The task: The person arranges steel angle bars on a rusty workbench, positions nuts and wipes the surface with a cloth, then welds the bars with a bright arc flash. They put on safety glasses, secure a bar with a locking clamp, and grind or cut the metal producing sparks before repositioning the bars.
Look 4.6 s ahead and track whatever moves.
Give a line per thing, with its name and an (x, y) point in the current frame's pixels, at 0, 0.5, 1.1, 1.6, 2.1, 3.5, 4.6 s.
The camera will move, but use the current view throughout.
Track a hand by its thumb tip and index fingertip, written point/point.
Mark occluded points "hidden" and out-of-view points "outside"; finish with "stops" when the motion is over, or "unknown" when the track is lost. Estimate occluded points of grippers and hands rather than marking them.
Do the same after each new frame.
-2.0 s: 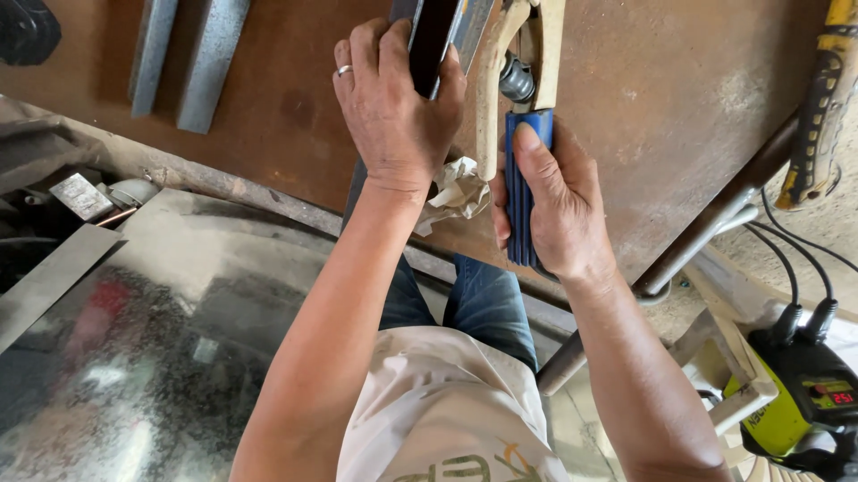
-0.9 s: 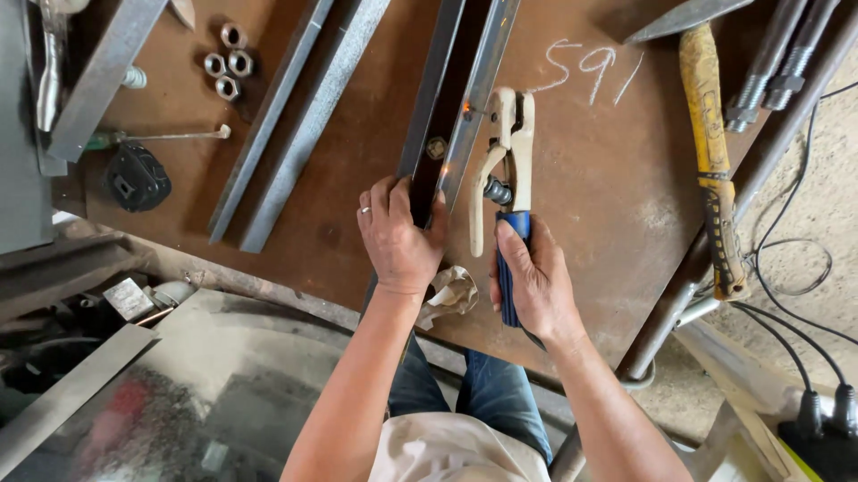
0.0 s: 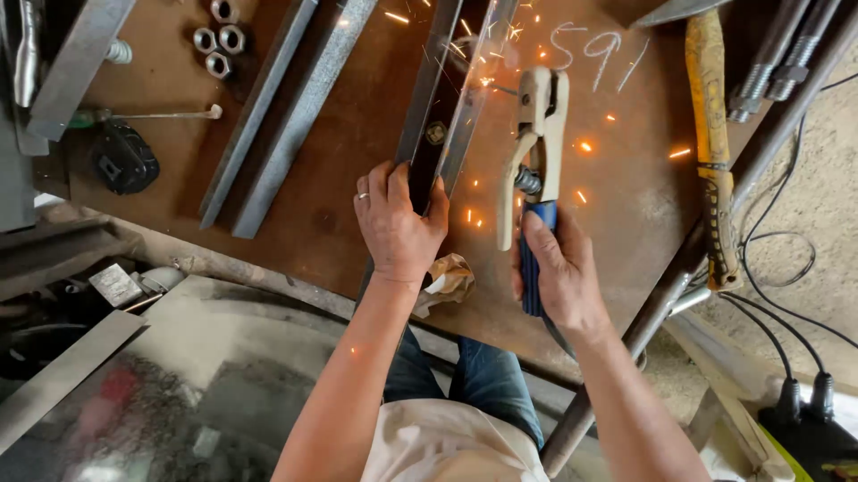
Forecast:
welding electrode holder with blue handle: (539, 194) (532, 203) (509, 215) (494, 212) (486, 210) stops
right hand: (533, 218)/(521, 222) (527, 218)/(514, 227) (507, 231)/(496, 239) (490, 232)/(486, 240) (483, 233)/(478, 234) (478, 235)/(480, 237) (480, 240)/(477, 242)

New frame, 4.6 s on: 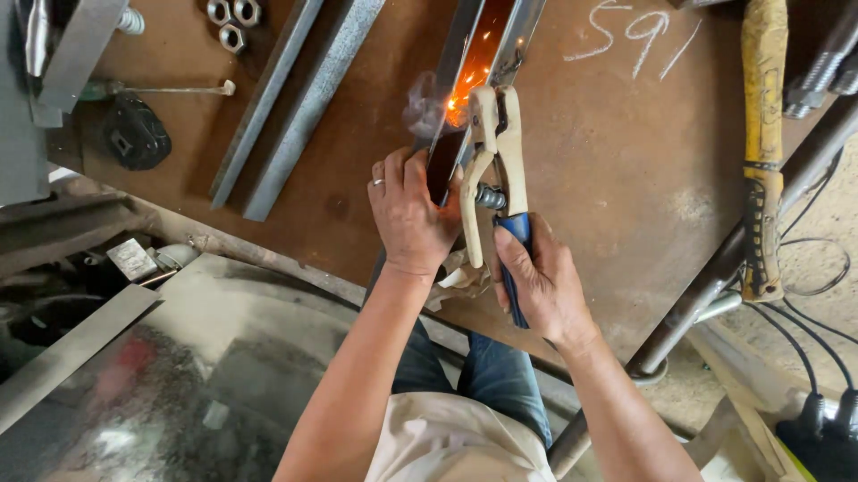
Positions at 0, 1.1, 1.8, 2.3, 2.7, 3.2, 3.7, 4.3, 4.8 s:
welding electrode holder with blue handle: (508, 208) (519, 203) (510, 205) (509, 203) (549, 214) (552, 183) (498, 144) (525, 142) (570, 208)
left hand: (456, 174)/(431, 153) (459, 175)/(425, 156) (453, 183)/(440, 148) (460, 174)/(430, 144) (457, 178)/(427, 154) (448, 176)/(417, 163) (444, 179)/(411, 159) (440, 184)/(408, 164) (452, 186)/(418, 171)
right hand: (501, 234)/(497, 236) (514, 229)/(499, 226) (504, 226)/(496, 230) (508, 224)/(495, 235) (538, 248)/(531, 242) (541, 259)/(594, 159) (489, 187)/(523, 97) (524, 188)/(555, 112) (557, 195)/(588, 204)

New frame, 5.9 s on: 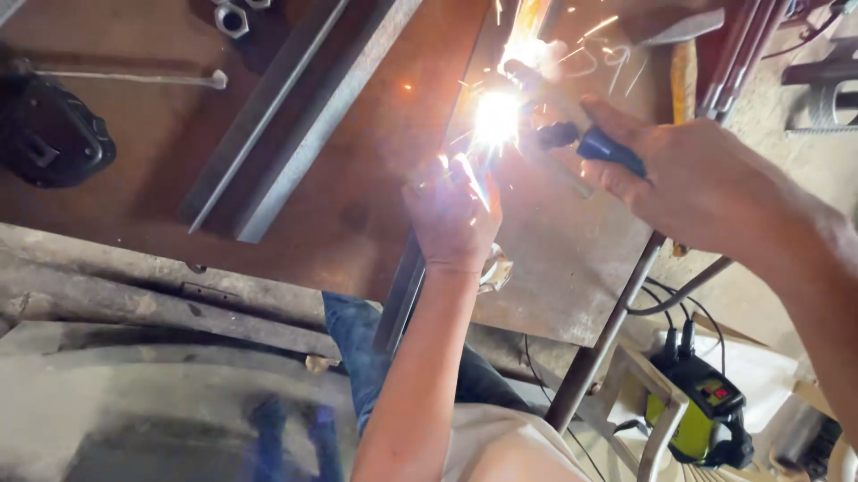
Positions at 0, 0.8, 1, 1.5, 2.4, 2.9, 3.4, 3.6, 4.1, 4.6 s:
welding electrode holder with blue handle: (583, 137) (600, 137) (597, 138) (606, 181) (603, 184) (575, 213) (553, 212) (551, 209) (544, 205) (535, 204)
left hand: (487, 170)/(466, 167) (484, 175)/(460, 158) (484, 176)/(460, 161) (489, 174)/(464, 166) (490, 173)/(464, 166) (492, 170)/(466, 155) stops
right hand: (592, 171)/(597, 92) (607, 169)/(617, 95) (603, 177)/(613, 106) (608, 178)/(603, 192) (603, 218)/(595, 176) (570, 241)/(579, 236) (549, 238)/(556, 232) (546, 234)/(553, 229) (542, 237)/(550, 221) (534, 234)/(544, 223)

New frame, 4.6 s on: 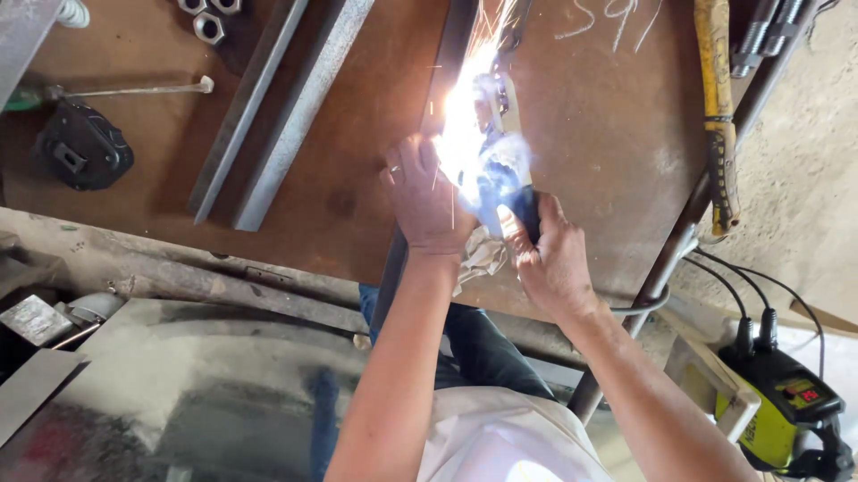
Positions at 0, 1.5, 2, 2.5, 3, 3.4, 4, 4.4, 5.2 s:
welding electrode holder with blue handle: (512, 185) (574, 154) (529, 146) (514, 138) (584, 128) (715, 234) (670, 308) (596, 195) (538, 194)
left hand: (463, 161)/(436, 135) (460, 162)/(444, 163) (458, 164)/(433, 155) (449, 165)/(437, 152) (450, 161)/(427, 155) (453, 160)/(427, 156) (460, 160)/(432, 155) (450, 202)/(414, 181) (428, 200)/(408, 182)
right hand: (510, 216)/(525, 204) (581, 167)/(597, 166) (536, 176)/(542, 119) (512, 174)/(538, 132) (577, 189)/(597, 126) (704, 291)/(720, 257) (665, 354)/(679, 326) (586, 233)/(625, 177) (552, 214)/(555, 189)

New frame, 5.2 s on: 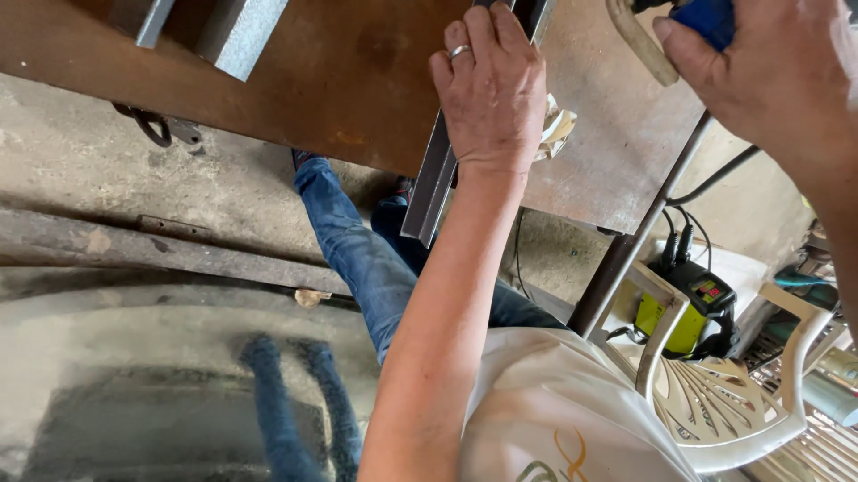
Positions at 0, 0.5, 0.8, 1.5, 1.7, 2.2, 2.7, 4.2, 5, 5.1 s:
welding electrode holder with blue handle: (677, 20) (669, 6) outside outside outside (778, 53) (725, 268) (640, 165) (648, 164) (652, 164)
left hand: (508, 45)/(490, 10) (510, 47)/(491, 7) (515, 42)/(499, 26) (518, 27)/(493, 5) (520, 34)/(494, 10) (526, 38)/(498, 5) (540, 31)/(514, 4) (510, 73)/(487, 15) (518, 73)/(496, 17) (517, 75)/(493, 20)
right hand: (690, 48)/(710, 7) (662, 37)/outside (644, 22)/outside (643, 20)/outside (662, 24)/outside (755, 96)/(797, 61) (703, 286)/(712, 285) (614, 181)/(655, 184) (606, 197)/(657, 195) (609, 202)/(665, 196)

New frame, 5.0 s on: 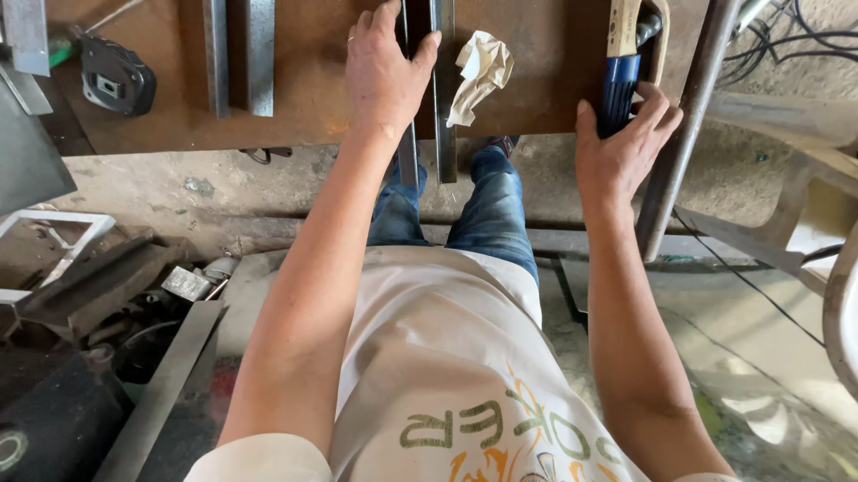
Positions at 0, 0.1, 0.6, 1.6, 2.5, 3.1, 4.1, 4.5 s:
crumpled white cloth: (479, 75) (479, 75) (479, 75) (318, 37) (177, 43) stops
left hand: (433, 36)/(396, 4) (433, 38)/(395, 7) (407, 46)/(379, 26) (298, 41)/outside (411, 39)/(388, 52) (415, 60)/(398, 63) stops
right hand: (586, 107)/(642, 86) (586, 112)/(646, 86) (472, 106)/(515, 66) (442, 100)/(444, 62) (496, 128)/(510, 121) (426, 154)/(444, 148) (426, 155)/(441, 154) (424, 151)/(432, 152)

